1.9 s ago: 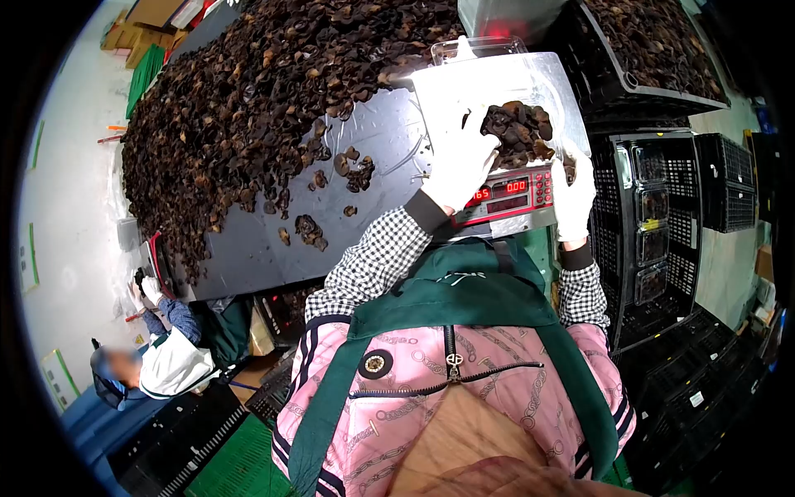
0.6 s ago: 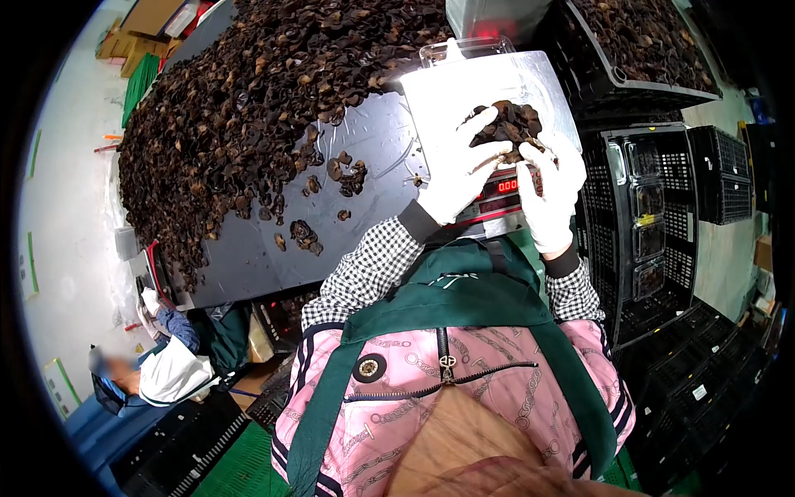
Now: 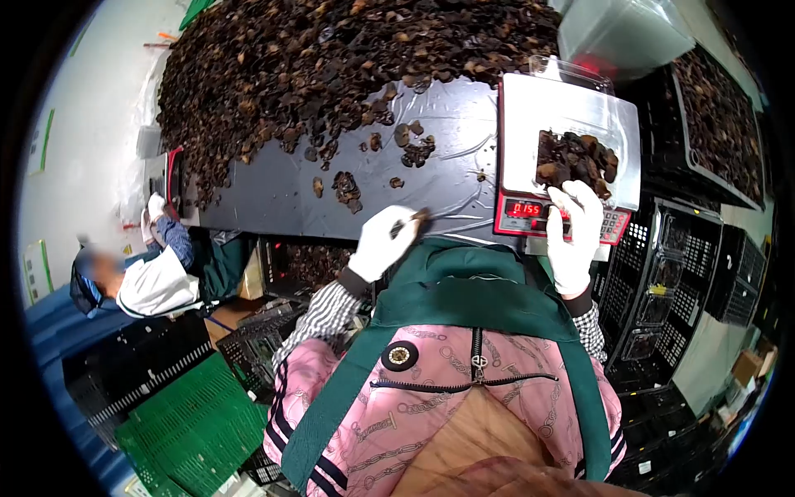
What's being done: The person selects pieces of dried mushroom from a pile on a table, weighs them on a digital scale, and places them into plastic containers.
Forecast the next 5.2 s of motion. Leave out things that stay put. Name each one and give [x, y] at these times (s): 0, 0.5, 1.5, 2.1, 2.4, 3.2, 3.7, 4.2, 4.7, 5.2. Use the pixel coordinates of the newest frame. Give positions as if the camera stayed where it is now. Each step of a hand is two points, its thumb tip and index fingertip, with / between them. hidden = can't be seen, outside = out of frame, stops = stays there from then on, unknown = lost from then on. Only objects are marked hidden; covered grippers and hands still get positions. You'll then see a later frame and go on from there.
dark dried mushroom cluster: [419, 152] [419, 152] [487, 169] [495, 172] [531, 171] hidden hidden hidden hidden hidden
left hand: [415, 225]/[412, 222] [386, 192]/[385, 179] [484, 178]/[484, 162] [492, 189]/[489, 177] [527, 185]/[526, 166] [333, 248]/[321, 244] [328, 167]/[330, 159] [365, 192]/[354, 176] [326, 181]/[317, 175] [533, 171]/[540, 154]
right hand: [554, 212]/[557, 192] [496, 214]/[491, 202] [508, 233]/[506, 223] [517, 234]/[515, 225] [528, 236]/[528, 228] [493, 225]/[491, 221] [471, 225]/[470, 222] [440, 220]/[437, 215] [439, 226]/[439, 221] [501, 239]/[500, 233]

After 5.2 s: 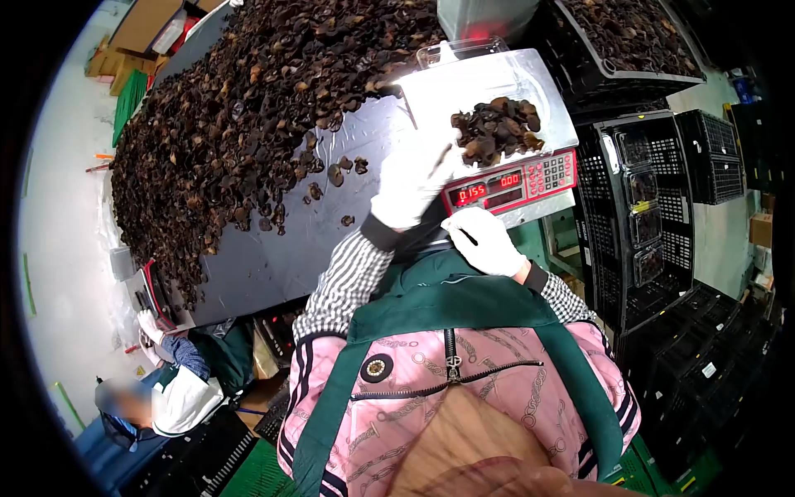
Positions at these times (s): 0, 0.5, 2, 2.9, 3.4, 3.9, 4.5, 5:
clear plastic clamshell container: [494, 117] [494, 117] [499, 115] [492, 118] [495, 115] [507, 137] [527, 134] [668, 171]
round dark mushroom piece: hidden hidden [581, 161] [580, 199] [572, 206] hidden hidden hidden
left hand: [450, 157]/[449, 138] [504, 134]/[505, 109] [474, 124]/[472, 115] [423, 78]/[412, 63] [430, 41]/[417, 31] [468, 167]/[471, 152] [477, 163]/[466, 145] [583, 95]/[583, 74]
right hand: [453, 231]/[450, 226] [544, 181]/[543, 165] [601, 153]/[588, 149] [593, 179]/[581, 159] [583, 174]/[567, 168] [546, 160]/[539, 149] [558, 151]/[554, 149] [652, 191]/[649, 200]

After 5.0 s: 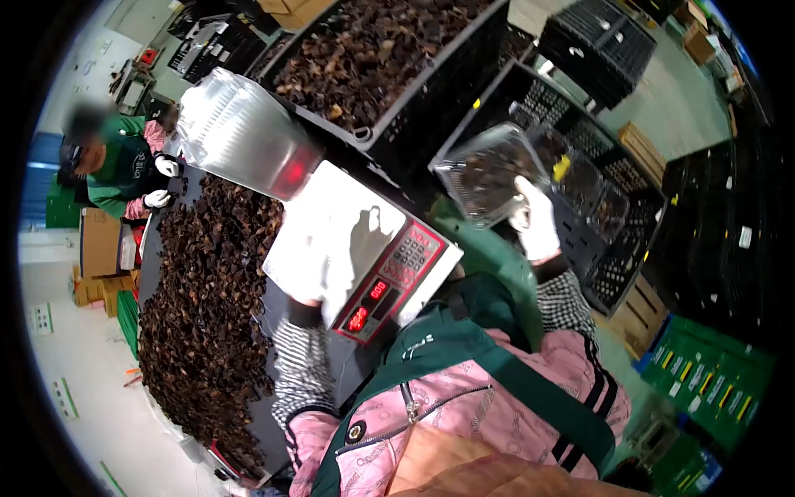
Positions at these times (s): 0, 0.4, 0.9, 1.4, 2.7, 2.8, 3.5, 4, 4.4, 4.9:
clear plastic clamshell container: [491, 174] [521, 200] [511, 196] [511, 196] hidden hidden hidden hidden hidden hidden
clear plastic clamshell container: hidden [210, 111] [177, 129] [334, 252] [314, 261] stops
handful of dried mushrooms: hidden hidden hidden hidden hidden hidden [320, 353] [322, 355] [317, 369] [329, 360]
left hand: [329, 217]/[320, 196] [233, 138]/[226, 123] [193, 164]/[184, 161] [341, 307]/[333, 298] [275, 345]/[263, 335] [262, 345]/[249, 337] [262, 329]/[261, 329] [256, 361]/[248, 353] [295, 377]/[291, 368] [261, 351]/[259, 342]
right hand: [515, 187]/[518, 200] [533, 195]/[541, 205] [551, 174]/[547, 178] [355, 224]/[345, 220] [303, 341]/[303, 349] [304, 344]/[302, 351] [298, 355]/[292, 350] [301, 353]/[299, 356] [294, 367]/[292, 364] [305, 358]/[306, 361]

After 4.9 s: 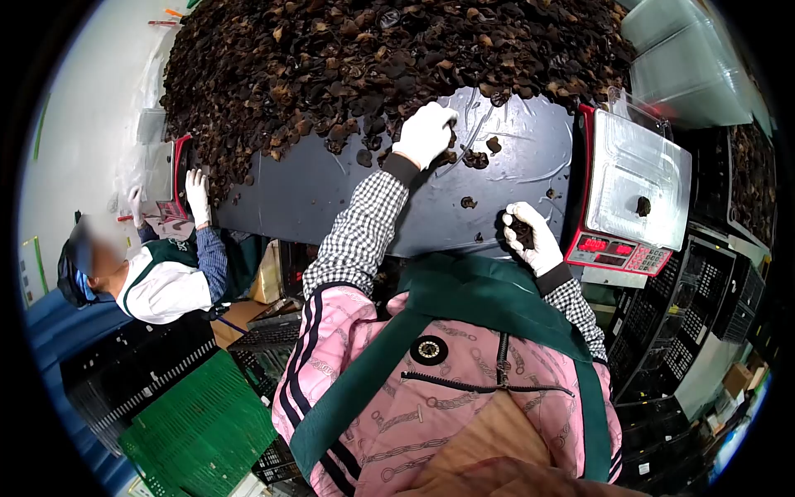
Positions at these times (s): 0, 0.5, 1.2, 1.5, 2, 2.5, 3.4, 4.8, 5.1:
handful of dried mushrooms: [522, 232] [509, 214] [651, 205] [633, 205] stops
left hand: [445, 127]/[454, 118] [466, 163]/[472, 147] [639, 216]/[645, 203] [587, 235]/[598, 224] [477, 230]/[482, 223] [446, 185]/[440, 165] [447, 182]/[437, 151] [421, 117]/[423, 111] [430, 160]/[419, 140]
right hand: [517, 207]/[511, 210] [507, 198]/[499, 182] [664, 201]/[665, 186] [672, 221]/[675, 205] [522, 212]/[512, 205] [484, 207]/[466, 214] [492, 188]/[479, 188] [471, 187]/[476, 174] [486, 178]/[477, 181]

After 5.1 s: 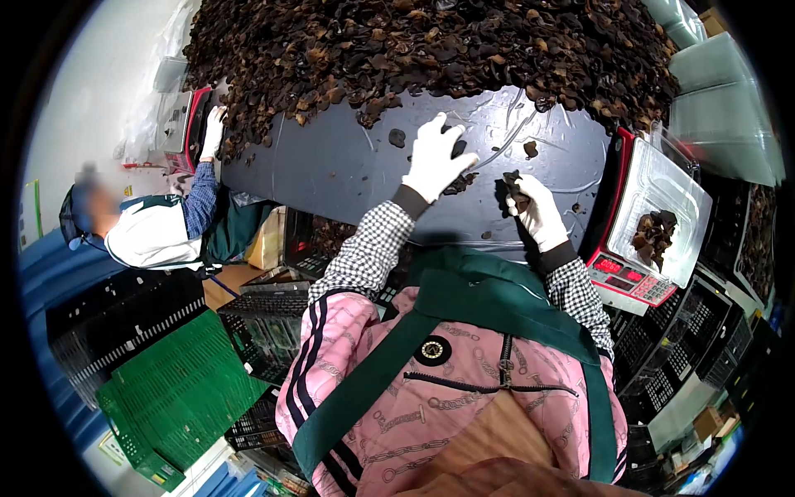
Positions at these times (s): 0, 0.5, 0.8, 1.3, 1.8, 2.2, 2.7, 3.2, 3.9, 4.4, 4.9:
crinkled dried mushroom cluster: [460, 184] [460, 184] [448, 180] [498, 188] hidden hidden hidden hidden hidden hidden hidden
left hand: [466, 151]/[458, 130] [403, 137]/[397, 123] [399, 149]/[397, 137] [431, 160]/[425, 143] [666, 248]/[679, 217] [648, 261]/[669, 210] [633, 233]/[646, 224] [633, 221]/[636, 213] [403, 220]/[390, 203] [542, 166]/[540, 149] [371, 234]/[369, 225]
right hand: [521, 182]/[511, 182] [528, 182]/[505, 173] [453, 190]/[458, 165] [504, 200]/[501, 186] [683, 253]/[697, 236] [694, 245]/[699, 231] [671, 250]/[682, 234] [666, 252]/[669, 240] [633, 258]/[636, 246] [578, 254]/[577, 250] [559, 239]/[558, 233]

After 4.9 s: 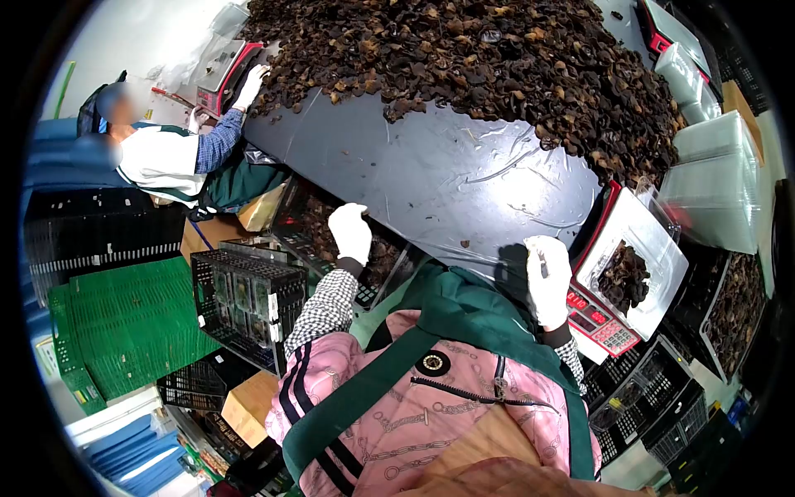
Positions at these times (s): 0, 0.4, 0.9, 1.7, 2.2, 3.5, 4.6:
large dried mushroom piece: hidden hidden hidden hidden hidden [516, 195] [569, 221]
left hand: [363, 214]/[365, 206] [461, 108]/[449, 80] [513, 146]/[511, 119] [519, 81]/[523, 78] [507, 213]/[518, 188] [511, 197]/[513, 187] [567, 225]/[565, 214]
right hand: [532, 253]/[532, 247] [532, 244]/[532, 237] [529, 233]/[529, 228] [541, 234]/[544, 224] [545, 234]/[532, 230] [547, 233]/[550, 228] [620, 309]/[635, 299]

